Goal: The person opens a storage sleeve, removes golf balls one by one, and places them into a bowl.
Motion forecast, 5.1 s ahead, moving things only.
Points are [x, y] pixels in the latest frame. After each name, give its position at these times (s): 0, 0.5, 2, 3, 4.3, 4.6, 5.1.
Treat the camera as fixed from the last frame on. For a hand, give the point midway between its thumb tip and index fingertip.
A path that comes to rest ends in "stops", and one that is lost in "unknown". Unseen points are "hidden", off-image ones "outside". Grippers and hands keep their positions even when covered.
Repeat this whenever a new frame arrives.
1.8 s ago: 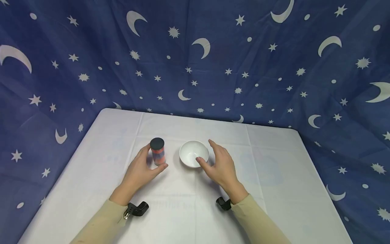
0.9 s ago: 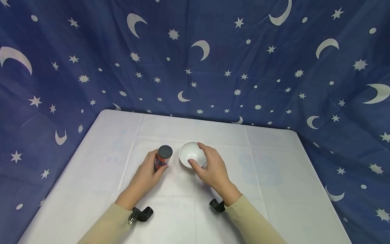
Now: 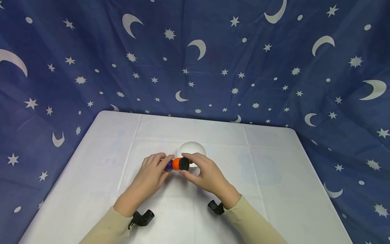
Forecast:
black tube cap: [184, 163] [186, 163] [187, 168] [187, 165] [203, 161] [209, 163] [209, 174]
right hand: [182, 164] [183, 164] [185, 170] [185, 167] [205, 163] [209, 163] [209, 175]

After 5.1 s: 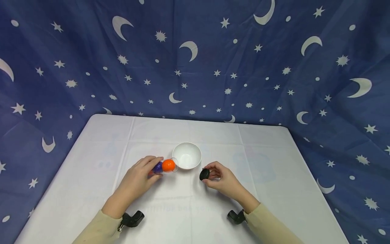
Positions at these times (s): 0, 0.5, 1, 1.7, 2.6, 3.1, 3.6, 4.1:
clear plastic tube: [160, 167] [159, 168] [159, 169] [160, 169] [169, 171] [170, 171] [169, 168] [166, 168]
black tube cap: [204, 174] [204, 181] [205, 181] [209, 183] stops
orange golf ball: [169, 165] [168, 167] [167, 167] [169, 167] [179, 170] [182, 170] [182, 171] [188, 172]
blue golf ball: [158, 167] [157, 168] [156, 169] [157, 169] [167, 171] [169, 171] [167, 168] [173, 169]
orange golf ball: hidden hidden [149, 175] hidden hidden hidden hidden [161, 166]
left hand: [162, 167] [162, 168] [161, 169] [162, 169] [171, 170] stops
right hand: [204, 175] [202, 182] [203, 181] [203, 166] [189, 169] [186, 172] stops

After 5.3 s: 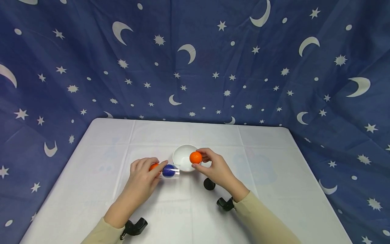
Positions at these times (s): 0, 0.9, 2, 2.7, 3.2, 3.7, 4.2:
orange golf ball: [196, 158] [183, 156] [186, 160] stops
right hand: [193, 160] [182, 157] [186, 155] [191, 164] [186, 173] [182, 176] [181, 176]

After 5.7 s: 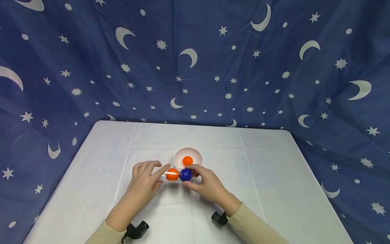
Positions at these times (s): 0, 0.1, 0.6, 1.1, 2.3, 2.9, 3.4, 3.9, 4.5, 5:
blue golf ball: [185, 175] [186, 175] [186, 174] [192, 168] [187, 151] [184, 153] [182, 158] [182, 162] stops
right hand: [184, 176] [184, 176] [185, 176] [190, 169] [185, 152] [183, 154] [180, 158] [180, 159] [187, 160] [187, 166]

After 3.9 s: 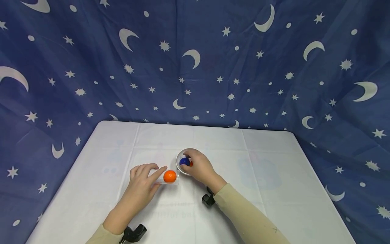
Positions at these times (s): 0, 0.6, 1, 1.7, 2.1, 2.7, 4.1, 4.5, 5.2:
orange golf ball: [170, 176] [171, 176] [172, 176] [173, 175] [175, 175] [174, 174] [189, 169] [191, 164] [191, 155]
right hand: [182, 160] [189, 161] [189, 167] [185, 175] [183, 176] [182, 175] [188, 170] [190, 165] [190, 156]

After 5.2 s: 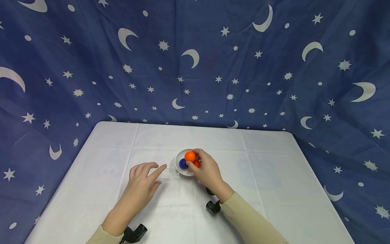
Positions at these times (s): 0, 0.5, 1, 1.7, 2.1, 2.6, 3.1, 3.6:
right hand: [189, 158] [188, 156] [187, 156] [189, 156] [197, 159] [206, 172] [209, 183] [210, 185]

